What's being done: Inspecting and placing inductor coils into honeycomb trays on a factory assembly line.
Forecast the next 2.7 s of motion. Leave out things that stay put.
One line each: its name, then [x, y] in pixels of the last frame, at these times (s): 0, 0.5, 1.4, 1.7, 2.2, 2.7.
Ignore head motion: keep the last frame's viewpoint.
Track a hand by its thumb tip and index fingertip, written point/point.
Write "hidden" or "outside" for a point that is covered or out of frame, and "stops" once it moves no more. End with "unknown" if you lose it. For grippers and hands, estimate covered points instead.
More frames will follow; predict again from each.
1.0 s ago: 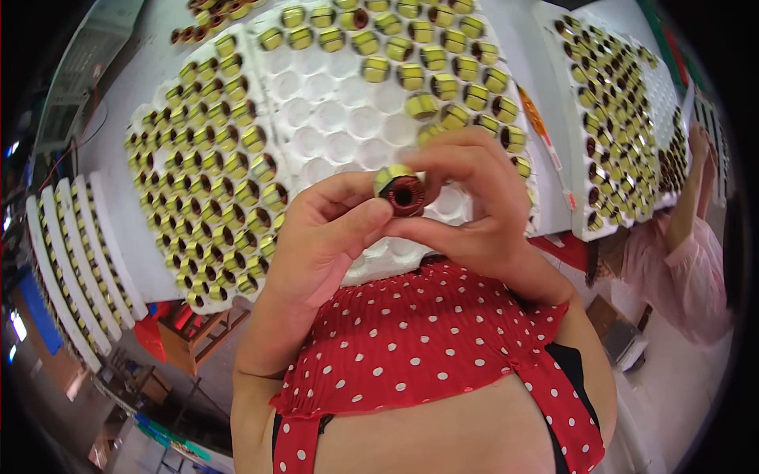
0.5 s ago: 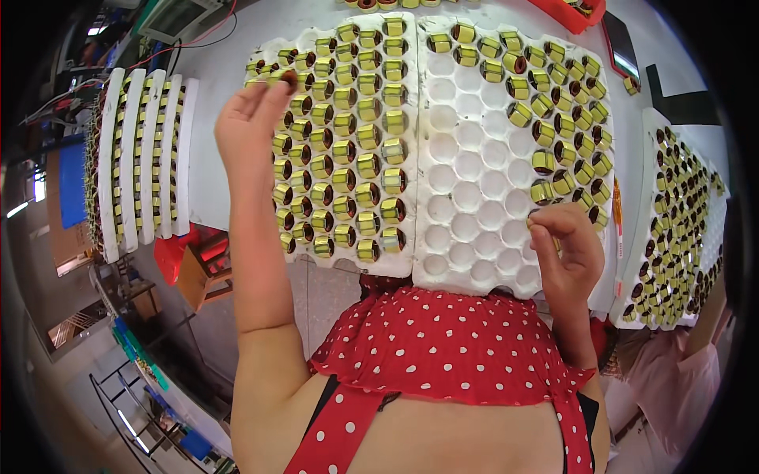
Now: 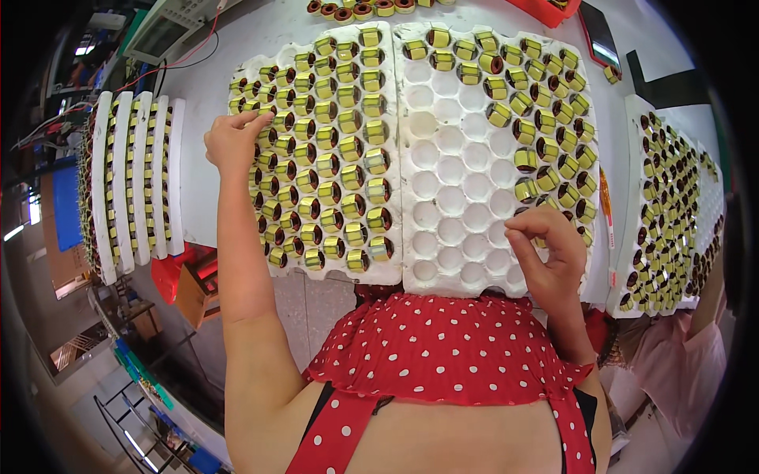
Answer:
yellow-taped copper inductor coil: [525, 159] [525, 159] [526, 160] [560, 158] [524, 212] [513, 225]
left hand: [268, 117]/[251, 117] [304, 130]/[327, 113] outside outside [467, 215]/[469, 201] [490, 233]/[494, 208]
right hand: [512, 233]/[515, 225] [531, 223]/[538, 220] [535, 171]/[540, 157] [551, 178]/[565, 153] [525, 241]/[523, 178] [510, 256]/[524, 213]

